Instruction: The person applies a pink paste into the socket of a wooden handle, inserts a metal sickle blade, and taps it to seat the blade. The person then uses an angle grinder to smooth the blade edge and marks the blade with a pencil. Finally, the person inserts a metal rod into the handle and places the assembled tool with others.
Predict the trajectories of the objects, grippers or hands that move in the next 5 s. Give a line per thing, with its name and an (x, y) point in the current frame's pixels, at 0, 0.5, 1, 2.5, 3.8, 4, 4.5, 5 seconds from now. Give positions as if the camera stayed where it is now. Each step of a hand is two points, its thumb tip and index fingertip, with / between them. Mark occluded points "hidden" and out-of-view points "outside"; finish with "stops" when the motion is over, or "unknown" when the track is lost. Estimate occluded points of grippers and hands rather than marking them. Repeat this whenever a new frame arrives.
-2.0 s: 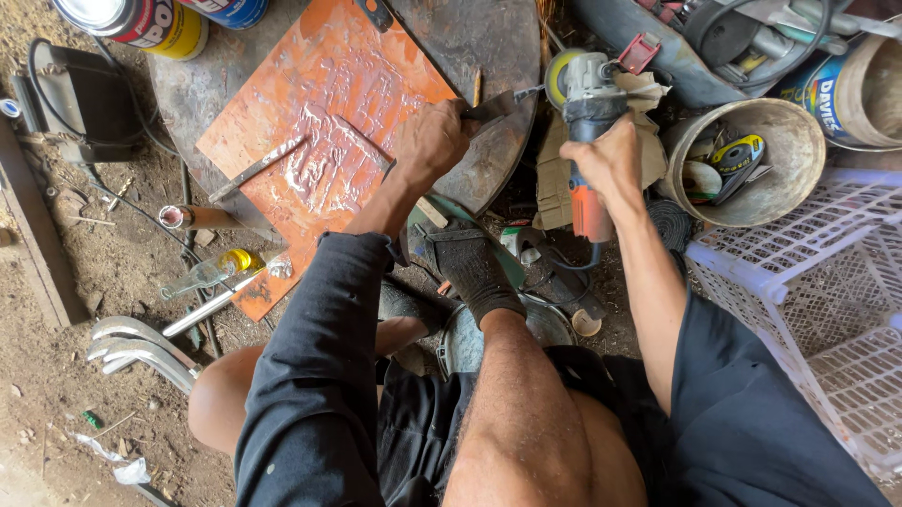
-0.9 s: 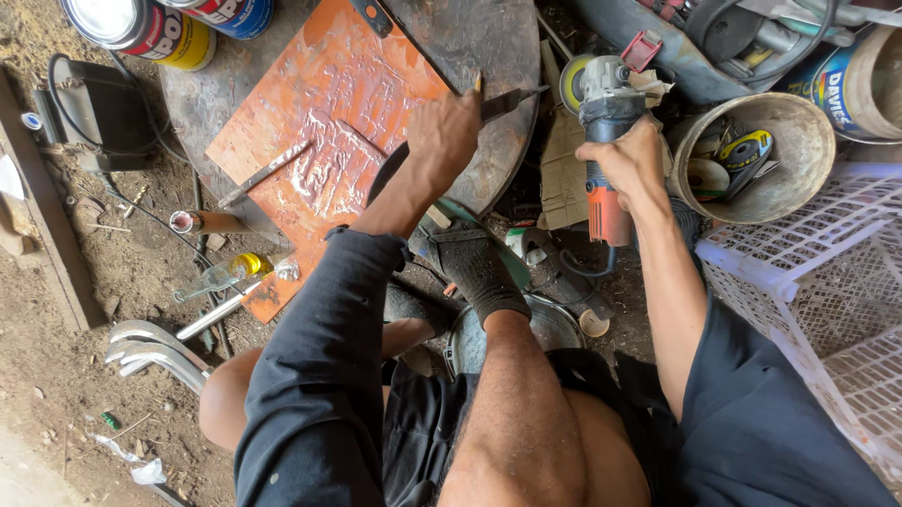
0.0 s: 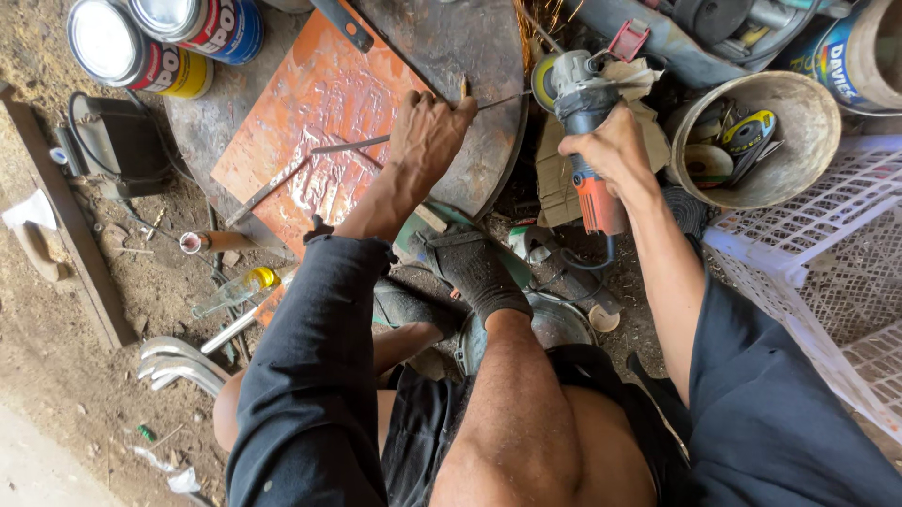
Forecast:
curved steel sickle blade: (388, 138) (387, 141) (376, 135) (378, 149) (394, 142) (408, 154) (400, 160) (395, 155)
orange and black angle grinder: (589, 141) (583, 139) (571, 151) (572, 150) (585, 147) (577, 144) (593, 138) (578, 152)
left hand: (448, 114)/(457, 118) (449, 121)/(460, 119) (441, 131)/(470, 108) (446, 136)/(468, 112) (451, 126)/(453, 119) stops
right hand: (563, 151)/(579, 131) (561, 152)/(578, 123) (548, 168)/(576, 125) (550, 162)/(571, 139) (558, 163)/(591, 125) (554, 161)/(587, 119) (568, 153)/(586, 130) (556, 166)/(576, 140)

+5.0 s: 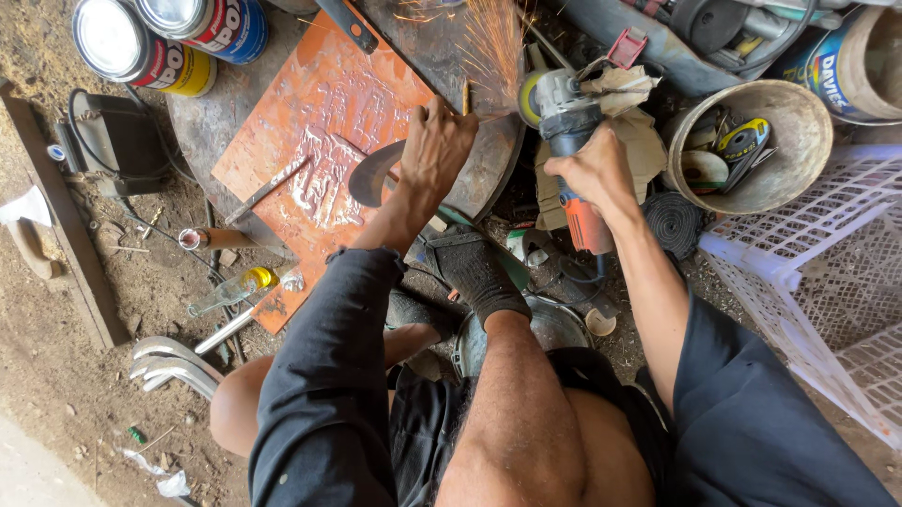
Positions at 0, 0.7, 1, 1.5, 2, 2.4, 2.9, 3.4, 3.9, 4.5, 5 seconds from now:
curved steel sickle blade: (393, 155) (385, 147) (384, 151) (397, 165) (581, 206) (507, 207) (387, 220) (408, 235) (410, 222) (373, 229) (387, 236)
orange and black angle grinder: (574, 155) (566, 161) (571, 160) (606, 155) (595, 147) (606, 173) (590, 201) (601, 207) (618, 183) (601, 166) (594, 175)
left hand: (449, 132)/(456, 128) (438, 132)/(456, 119) (441, 140)/(456, 118) (442, 142)/(453, 112) (572, 261)/(572, 196) (530, 227)/(513, 188) (403, 227)/(412, 221) (411, 238)/(424, 223) (407, 227)/(435, 213) (342, 217)/(382, 213) (346, 221)/(356, 203)
right hand: (552, 169)/(572, 143) (546, 174)/(575, 136) (548, 173)/(572, 148) (583, 158)/(591, 142) (598, 135)/(571, 136) (614, 157)/(590, 151) (576, 206)/(577, 198) (580, 215)/(597, 179) (586, 204)/(604, 164) (572, 190)/(582, 158) (344, 250)/(279, 261)

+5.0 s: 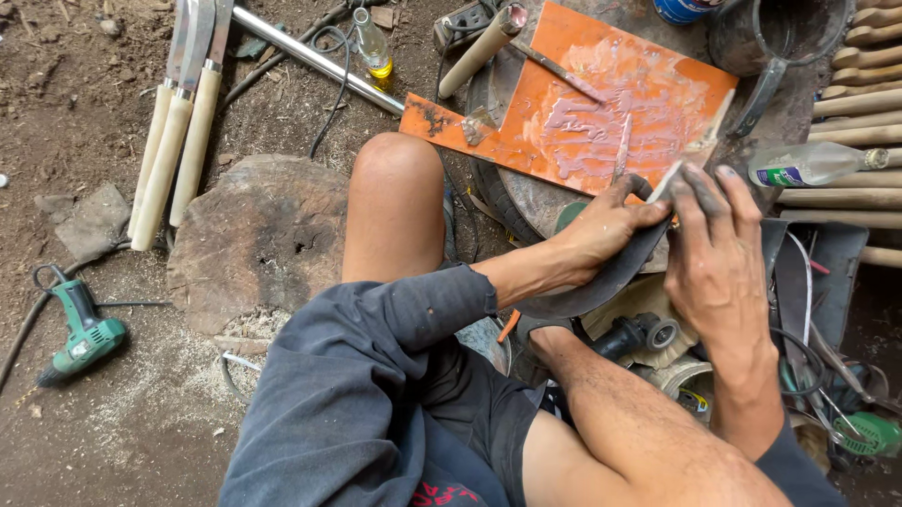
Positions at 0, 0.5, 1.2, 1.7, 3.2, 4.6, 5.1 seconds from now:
curved steel sickle blade: (641, 242) (646, 135) (523, 183) (521, 168) (526, 174) (551, 182) (550, 182)
flat paste spreader with tan grip: (623, 152) (648, 152) (681, 152) (623, 155) (627, 173) (657, 129) (638, 134)
left hand: (659, 205)/(656, 198) (672, 155)/(661, 135) (540, 153)/(547, 161) (541, 133)/(550, 147) (545, 140)/(555, 159) (576, 141)/(582, 166) (575, 138)/(579, 166)
right hand: (678, 234)/(679, 181) (625, 204)/(656, 188) (670, 189)/(685, 168) (623, 192)/(629, 175) (639, 205)/(653, 192) (658, 173)/(667, 147) (642, 186)/(653, 163)

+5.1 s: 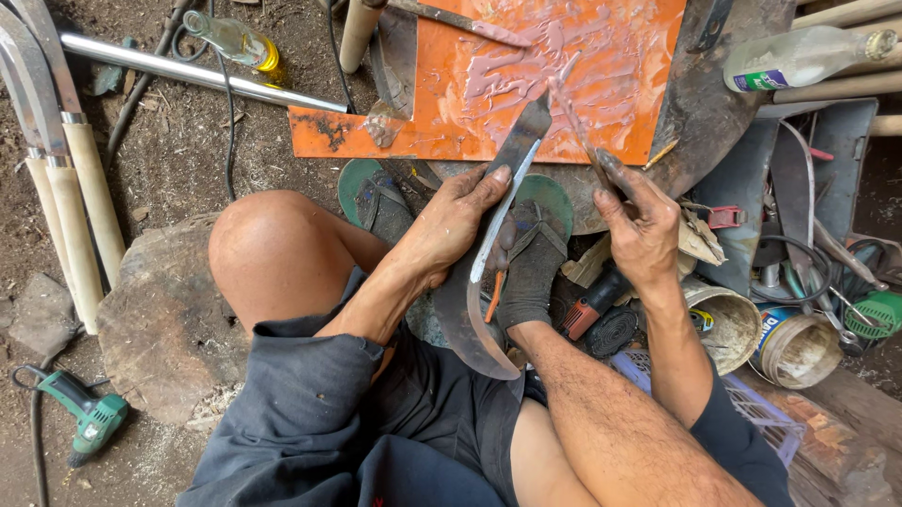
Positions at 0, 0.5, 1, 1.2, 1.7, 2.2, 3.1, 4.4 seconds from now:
curved steel sickle blade: (486, 225) (486, 220) (481, 219) (484, 219) (478, 225) (465, 215) (475, 216) (480, 216)
flat paste spreader with tan grip: (584, 137) (582, 129) (632, 120) (674, 108) (652, 147) (570, 167) (585, 168) (622, 101)
left hand: (504, 170)/(518, 194) (503, 170)/(518, 193) (500, 168)/(516, 193) (498, 172)/(516, 189) (491, 182)/(507, 193) (479, 169)/(499, 180) (484, 162)/(502, 185) (491, 164)/(508, 185)
right hand: (599, 192)/(609, 161) (604, 185)/(612, 149) (647, 174)/(660, 143) (670, 150)/(686, 118) (635, 195)/(637, 180) (580, 206)/(581, 189) (596, 188)/(600, 170) (614, 149)/(621, 121)

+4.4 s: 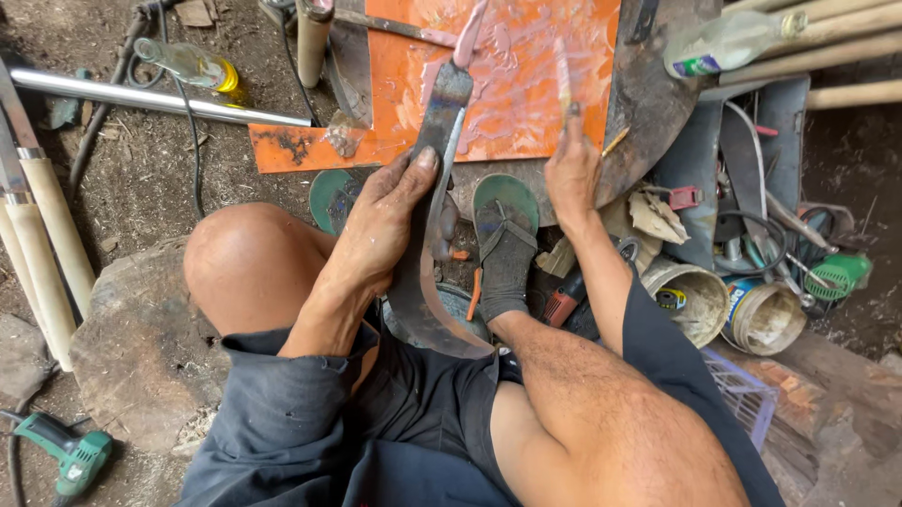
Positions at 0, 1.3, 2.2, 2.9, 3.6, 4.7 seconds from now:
curved steel sickle blade: (426, 204) (420, 143) (373, 170) (377, 172) (377, 174) hidden
flat paste spreader with tan grip: (565, 87) (571, 49) (559, 107) (569, 76) (582, 84) hidden
left hand: (427, 151)/(450, 172) (428, 141)/(426, 146) (453, 139)/(423, 115) (452, 148)/(421, 122) (454, 147)/(422, 125) (400, 121)/(404, 70)
right hand: (564, 134)/(567, 107) (574, 102)/(588, 69) (580, 153)/(594, 135) (596, 122)/(606, 104) (597, 132)/(612, 114) (434, 88)/(438, 54)

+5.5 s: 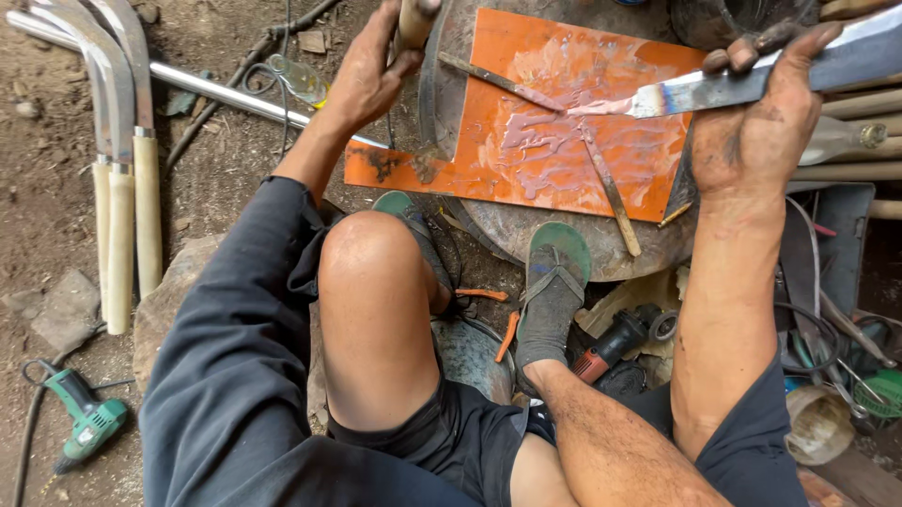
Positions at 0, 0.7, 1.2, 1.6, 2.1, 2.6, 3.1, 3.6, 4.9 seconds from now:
curved steel sickle blade: (803, 68) (893, 69) outside outside outside outside outside outside hidden
wooden handle with metal ferrule: (411, 28) (478, 143) (500, 163) (500, 171) (513, 182) (510, 187) (538, 226) (528, 252) (284, 316)
left hand: (419, 48)/outside (525, 132)/(526, 65) (550, 178)/(550, 148) (554, 185)/(559, 148) (562, 200)/(567, 163) (556, 201)/(574, 140) (595, 236)/(599, 196) (588, 260)/(598, 223) (429, 239)/(373, 130)
right hand: (834, 34)/(781, 46) outside outside outside outside outside outside outside (562, 100)/(482, 142)

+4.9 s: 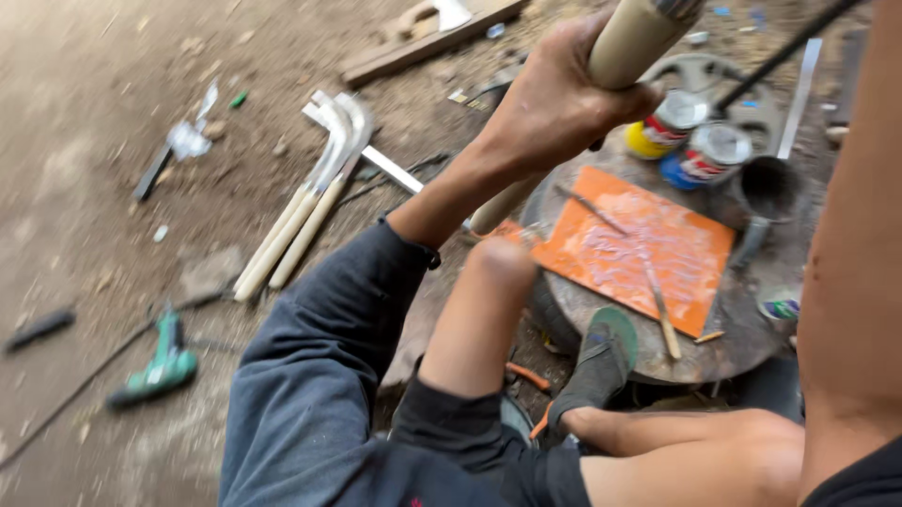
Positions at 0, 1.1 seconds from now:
wooden handle with metal ferrule: (581, 113) (371, 222)
left hand: (655, 96)/(649, 60) (409, 230)/(398, 194)
right hand: (725, 43)/(691, 61) (347, 102)/(324, 93)

